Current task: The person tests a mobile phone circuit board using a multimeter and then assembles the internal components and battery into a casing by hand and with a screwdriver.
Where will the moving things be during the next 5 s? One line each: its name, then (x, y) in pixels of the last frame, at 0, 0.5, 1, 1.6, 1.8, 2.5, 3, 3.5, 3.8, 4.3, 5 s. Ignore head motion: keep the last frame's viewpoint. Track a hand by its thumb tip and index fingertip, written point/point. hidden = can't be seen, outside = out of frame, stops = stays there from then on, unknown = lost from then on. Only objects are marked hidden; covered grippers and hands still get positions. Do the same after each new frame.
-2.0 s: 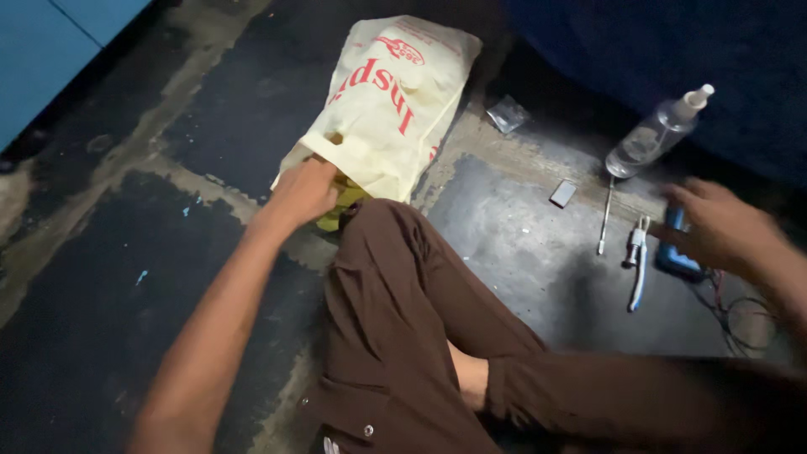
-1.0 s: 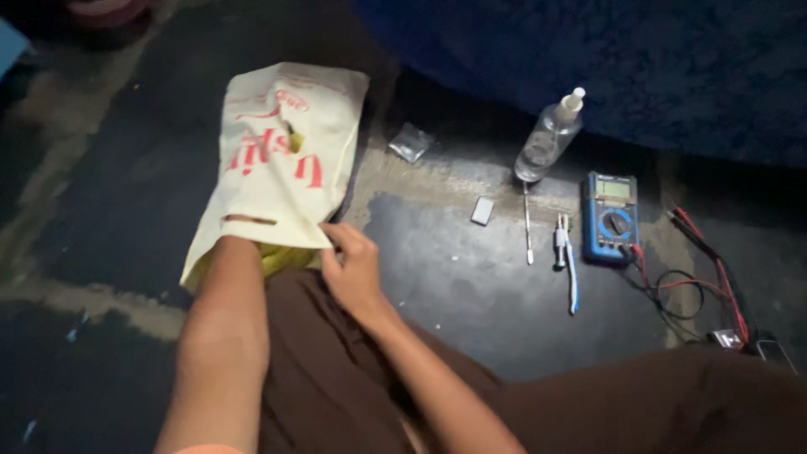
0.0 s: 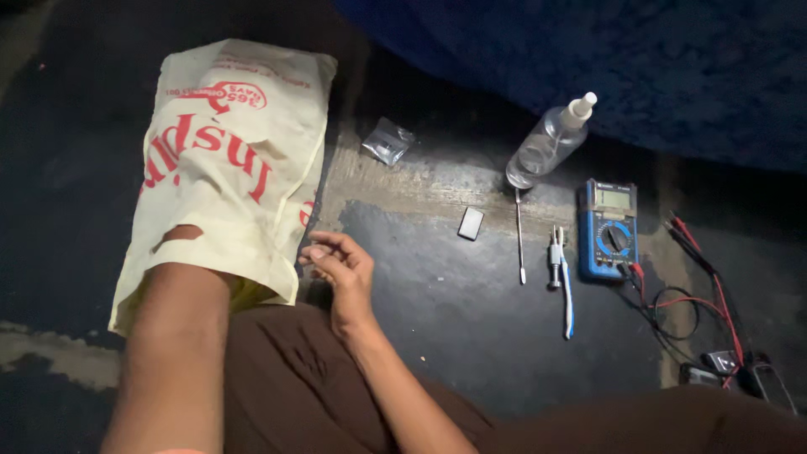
cream bag with red lettering: (230, 170) (230, 177) (230, 172) (219, 171) (229, 171) (232, 174) (236, 192) stops
dark grey mobile phone: hidden hidden hidden hidden hidden hidden (169, 388) (170, 402) (171, 414) (465, 251) (447, 242)
left hand: (260, 162)/(258, 159) (266, 161)/(262, 160) (268, 160)/(262, 160) (269, 157)/(262, 159) (260, 162)/(255, 165) (180, 208)/(179, 213) (111, 293)/(119, 298) (87, 371)/(108, 372) (148, 374)/(186, 365) (442, 223)/(486, 212) (437, 224)/(454, 212)
right hand: (316, 253)/(311, 236) (310, 252)/(303, 238) (316, 247)/(310, 233) (319, 246)/(312, 236) (324, 245)/(317, 234) (326, 241)/(319, 232) (325, 248)/(317, 239) (320, 258)/(313, 250) (357, 251)/(355, 240) (561, 208)/(551, 203) (511, 248)/(523, 234)

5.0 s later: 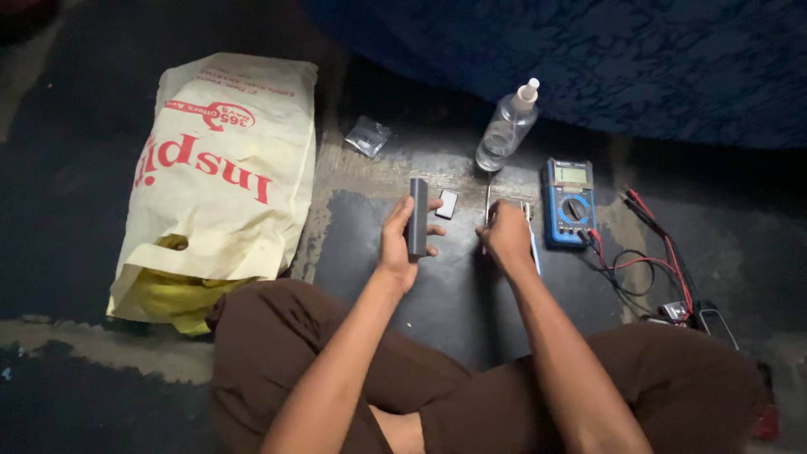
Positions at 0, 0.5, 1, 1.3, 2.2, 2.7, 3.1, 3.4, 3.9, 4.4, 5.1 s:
dark grey mobile phone: (417, 217) (430, 218) (423, 225) (419, 223) (420, 237) (435, 248) (433, 220) (425, 212) (416, 205) stops
thin metal pry tool: (487, 212) (514, 172) (560, 130) (555, 144) (545, 143) (523, 138) (537, 150) (515, 158) (504, 171) (503, 183) (472, 210)
left hand: (407, 201)/(423, 192) (433, 221)/(429, 181) (409, 225)/(445, 188) (398, 221)/(444, 188) (402, 219)/(449, 208) (419, 223)/(460, 241) (416, 199)/(452, 204) (413, 196)/(419, 183) (432, 213)/(405, 171) (438, 216)/(396, 165) (440, 225)/(396, 176)
right hand: (484, 229)/(495, 216) (503, 184)/(500, 188) (502, 155)/(517, 140) (485, 167)/(501, 158) (471, 186)/(482, 178) (475, 193)/(487, 182) (484, 164)/(493, 159) (455, 171)/(465, 165) (445, 180)/(451, 175) (441, 184)/(450, 186) (447, 204)/(448, 206)

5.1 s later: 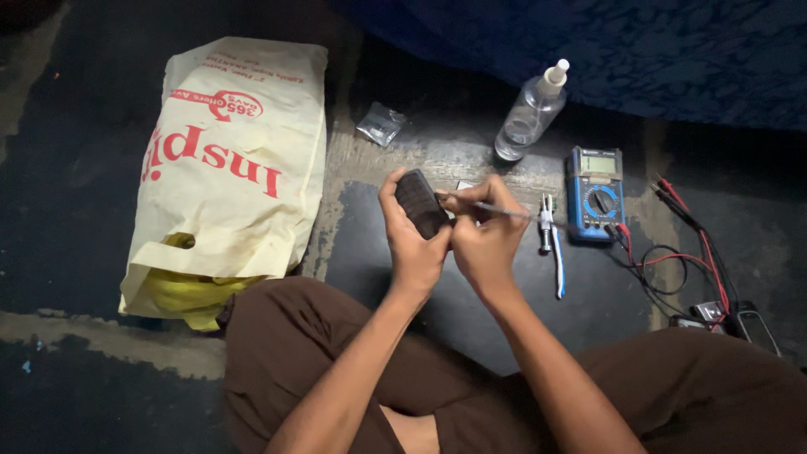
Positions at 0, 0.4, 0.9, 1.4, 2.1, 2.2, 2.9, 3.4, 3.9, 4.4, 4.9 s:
dark grey mobile phone: (424, 206) (434, 205) (411, 197) (458, 195) (465, 216) (467, 217) (475, 225) (475, 228) (449, 204) (442, 202) (438, 204)
thin metal pry tool: (489, 208) (517, 195) (491, 215) (511, 214) (590, 220) (591, 219) (592, 225) (586, 224) (552, 242) (542, 251) (507, 259)
left hand: (454, 223)/(406, 168) (462, 221)/(416, 166) (405, 186)/(395, 171) (469, 214)/(452, 159) (495, 245)/(460, 158) (496, 245)/(460, 160) (502, 256)/(468, 170) (470, 218)/(467, 176) (448, 201)/(437, 168) (459, 208)/(422, 166) (469, 216)/(416, 177)
right hand: (462, 201)/(462, 204) (460, 188)/(467, 190) (448, 199)/(442, 185) (473, 193)/(484, 175) (542, 201)/(529, 196) (531, 200)/(530, 193) (524, 195)/(535, 201) (519, 196)/(529, 201) (497, 224)/(504, 228) (483, 233)/(494, 237) (480, 238)/(485, 243)

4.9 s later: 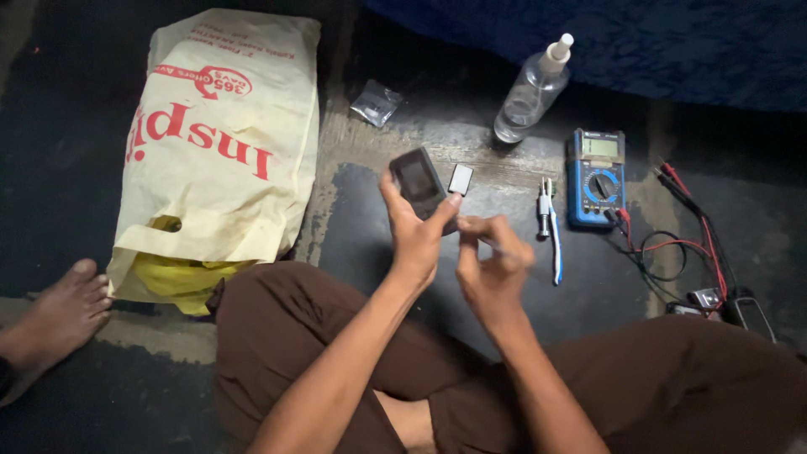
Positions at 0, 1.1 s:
thin metal pry tool: (494, 245) (544, 219)
left hand: (456, 201)/(401, 162) (454, 208)/(420, 158)
right hand: (466, 223)/(472, 229) (481, 200)/(495, 204)

